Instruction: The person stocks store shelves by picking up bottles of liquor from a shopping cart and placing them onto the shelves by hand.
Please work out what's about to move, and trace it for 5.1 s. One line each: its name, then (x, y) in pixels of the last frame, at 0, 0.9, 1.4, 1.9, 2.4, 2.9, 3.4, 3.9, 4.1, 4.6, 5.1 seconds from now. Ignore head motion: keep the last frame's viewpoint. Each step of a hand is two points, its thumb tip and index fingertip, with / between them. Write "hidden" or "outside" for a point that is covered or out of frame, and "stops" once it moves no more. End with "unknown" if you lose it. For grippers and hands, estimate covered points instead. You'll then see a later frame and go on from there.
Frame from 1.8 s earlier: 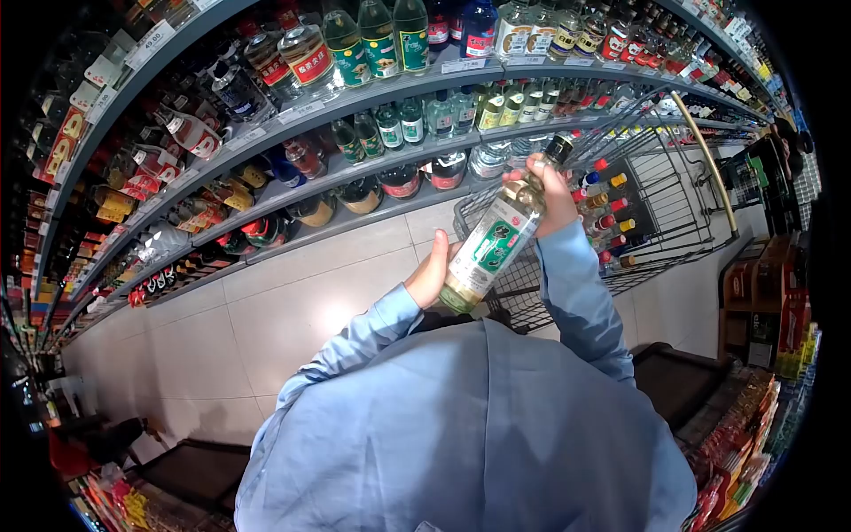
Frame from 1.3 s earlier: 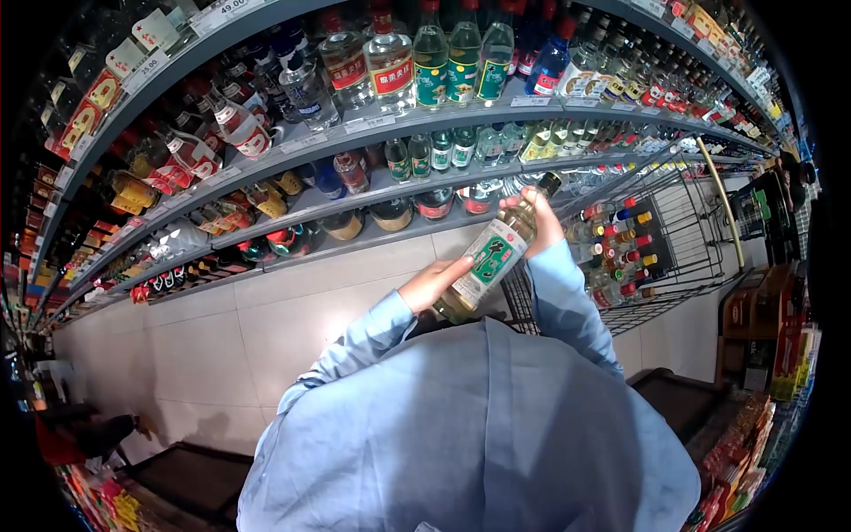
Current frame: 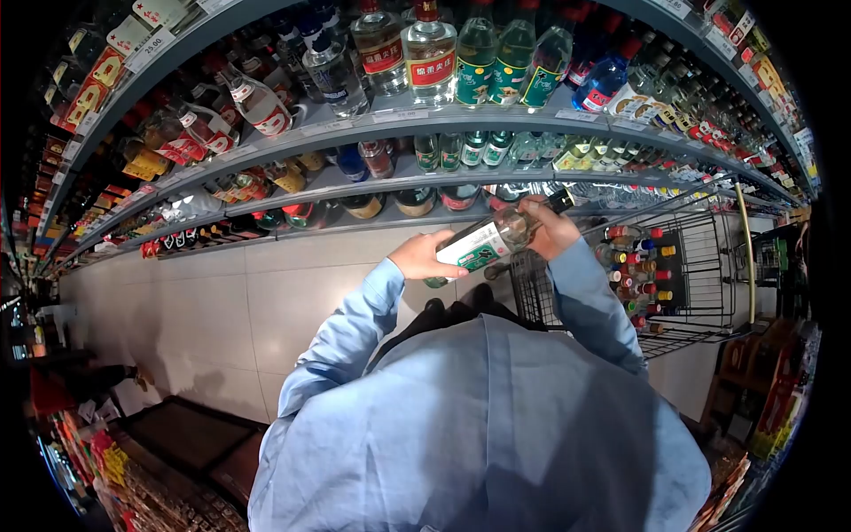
clear bottle with green and white label and dark cap: (489, 241) (501, 195) (494, 196) (494, 200) (491, 196) (489, 185) (451, 149) stops
left hand: (460, 273)/(458, 243) (450, 147)/(440, 127) (434, 140)/(427, 130) (447, 122)/(444, 112) (443, 121)/(440, 113) (447, 116)/(445, 110) (426, 127)/(422, 122) (428, 138)/(422, 134) (429, 139)/(420, 134) (433, 137)/(425, 129) (418, 138)/(414, 133)
right hand: (528, 204)/(524, 202) (506, 178)/(509, 176) (498, 181)/(500, 178) (497, 187)/(500, 184) (494, 183)/(495, 180) (491, 174)/(493, 170) (446, 146)/(448, 143) (435, 132)/(439, 123) (436, 133)/(441, 120) (449, 129)/(450, 122) (452, 128)/(454, 123)

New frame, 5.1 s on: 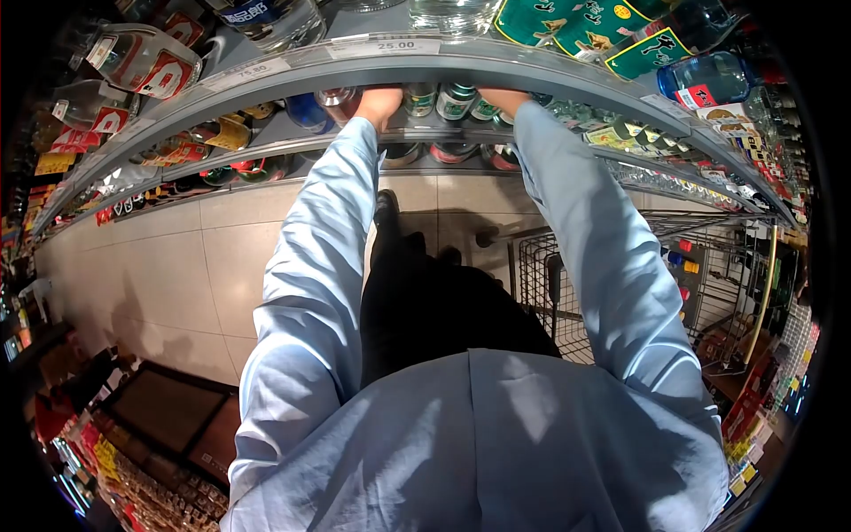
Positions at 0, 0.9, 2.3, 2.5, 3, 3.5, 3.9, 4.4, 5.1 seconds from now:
left hand: (411, 80)/(404, 71) (421, 76)/(412, 58) (538, 313)/(543, 294) (581, 347)/(590, 326) (423, 398)/(433, 381) (400, 430)/(411, 416) (405, 449)/(418, 432) (379, 443)/(393, 426) (377, 382)/(389, 349)
right hand: (468, 70)/(470, 63) (506, 119)/(518, 95) (625, 282)/(601, 300) (638, 316)/(618, 331) (577, 359)/(553, 376) (560, 418)/(534, 428) (555, 423)/(533, 429) (543, 423)/(521, 438) (512, 372)/(504, 354)

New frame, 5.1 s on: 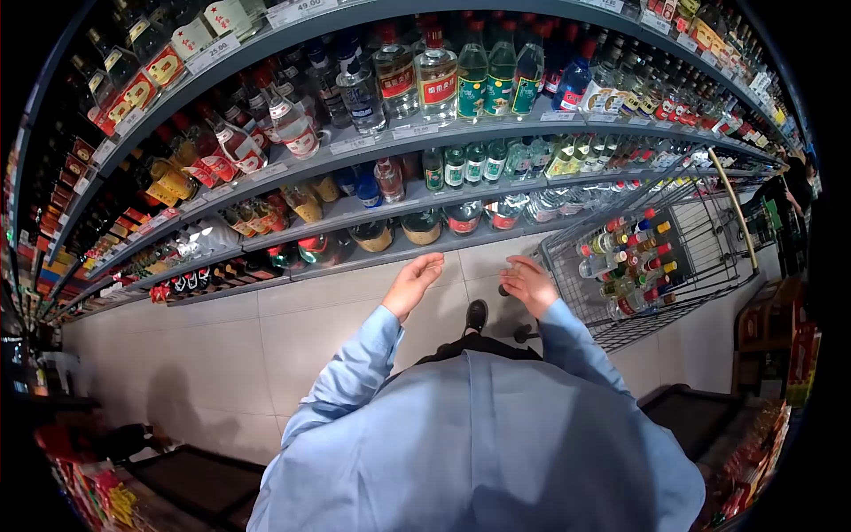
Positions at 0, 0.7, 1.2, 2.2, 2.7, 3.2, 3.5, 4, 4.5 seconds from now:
clear bottle with green and white label and dark cap: (453, 165) (453, 165) (475, 166) stops
left hand: (438, 269)/(442, 258) (468, 156)/(461, 148) (461, 149)/(460, 154) (461, 151)/(461, 153) (464, 152)/(461, 151) (469, 151)/(467, 152) (472, 151)/(466, 147) (468, 148)/(463, 150) (471, 169)/(462, 159)
right hand: (518, 265)/(510, 260) (482, 177)/(483, 173) (472, 169)/(477, 170) (475, 161)/(470, 162) (465, 176)/(477, 165) (456, 170)/(474, 160) (453, 175)/(479, 162) (453, 169)/(471, 156) (466, 170)/(478, 164)

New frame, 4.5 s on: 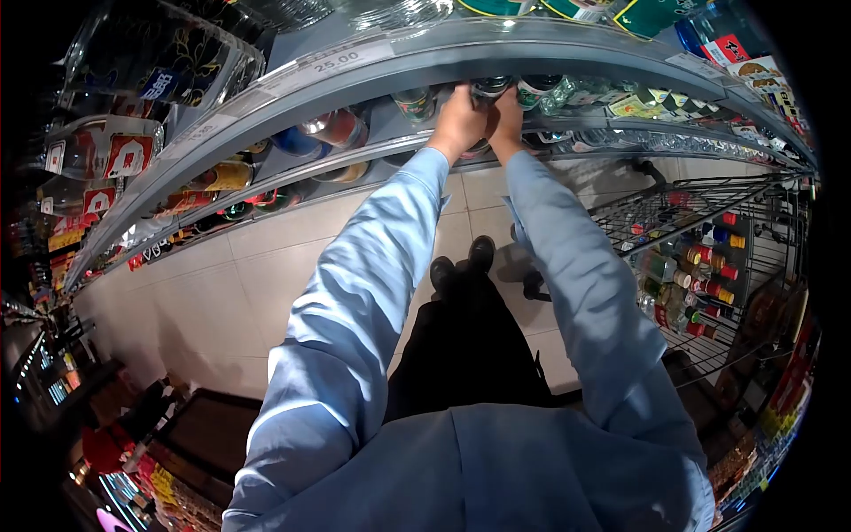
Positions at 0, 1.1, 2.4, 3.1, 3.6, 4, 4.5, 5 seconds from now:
clear bottle with green and white label and dark cap: (488, 90) (434, 98) (417, 103) hidden hidden hidden hidden hidden
left hand: (486, 103)/(468, 81) (425, 97)/(406, 87) (392, 106)/(374, 113) (389, 93)/(346, 78) (399, 78)/(376, 64) (399, 78)/(376, 68) stops
right hand: (476, 96)/(500, 85) (447, 106)/(449, 86) (411, 73)/(420, 52) (410, 119)/(420, 74) (433, 43)/(430, 28) (451, 36)/(448, 24) (452, 37)/(450, 26) (456, 37)/(455, 27)

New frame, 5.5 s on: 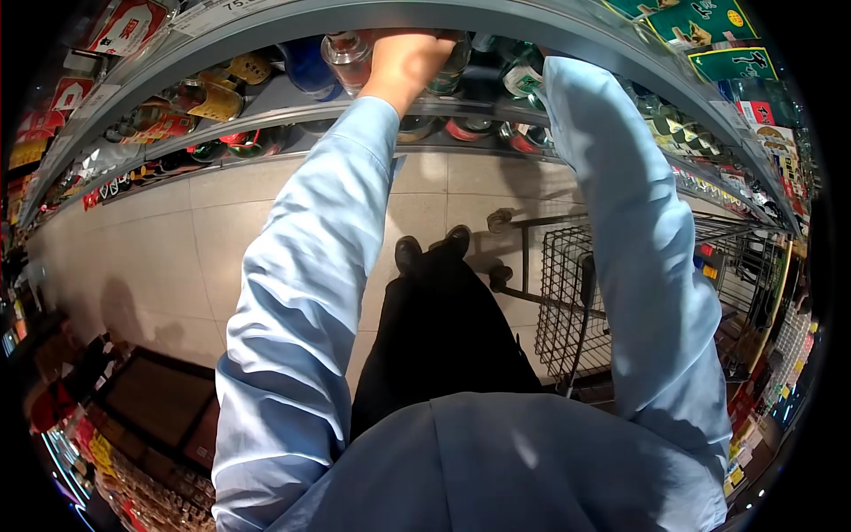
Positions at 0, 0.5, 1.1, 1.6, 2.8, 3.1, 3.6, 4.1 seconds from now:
green-labelled glass liquor bottle: hidden hidden hidden hidden (447, 65) (480, 74) (495, 74) (504, 68)
left hand: (450, 31)/(443, 9) (464, 31)/(447, 14) (456, 34)/(448, 21) (452, 31)/(442, 22) (419, 28)/(416, 19) (454, 30)/(443, 20) (480, 28)/(469, 19) (484, 49)/(472, 37)
right hand: (531, 26)/(532, 18) (545, 39)/(546, 31) (557, 61)/(559, 55) (557, 70)/(559, 63) (450, 28)/(459, 12) (496, 39)/(498, 27) (516, 36)/(520, 32) (526, 136)/(544, 103)

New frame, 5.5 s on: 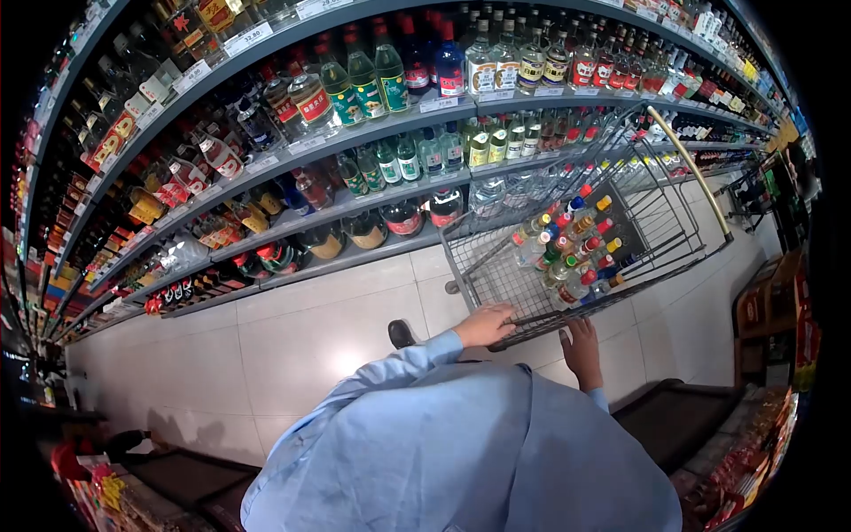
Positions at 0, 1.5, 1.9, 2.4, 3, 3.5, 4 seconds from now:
clear T68 liquor bottle: (532, 249) (532, 249) (532, 249) (521, 248) (522, 247) (582, 196) (623, 197)
wire shopping cart: (585, 233) (570, 240) (570, 222) (584, 200) (598, 182) stops
left hand: (513, 326)/(516, 311) (483, 310)/(478, 301) (488, 315)/(485, 306) (481, 318)/(475, 309) (506, 284)/(492, 244) (565, 268)/(555, 222) (596, 264)/(587, 225)
right hand: (564, 334)/(568, 320) (548, 317)/(554, 305) (526, 269)/(527, 248) (520, 259)/(512, 255) (532, 262)/(525, 256) (586, 199)/(588, 161) (603, 213)/(602, 180)

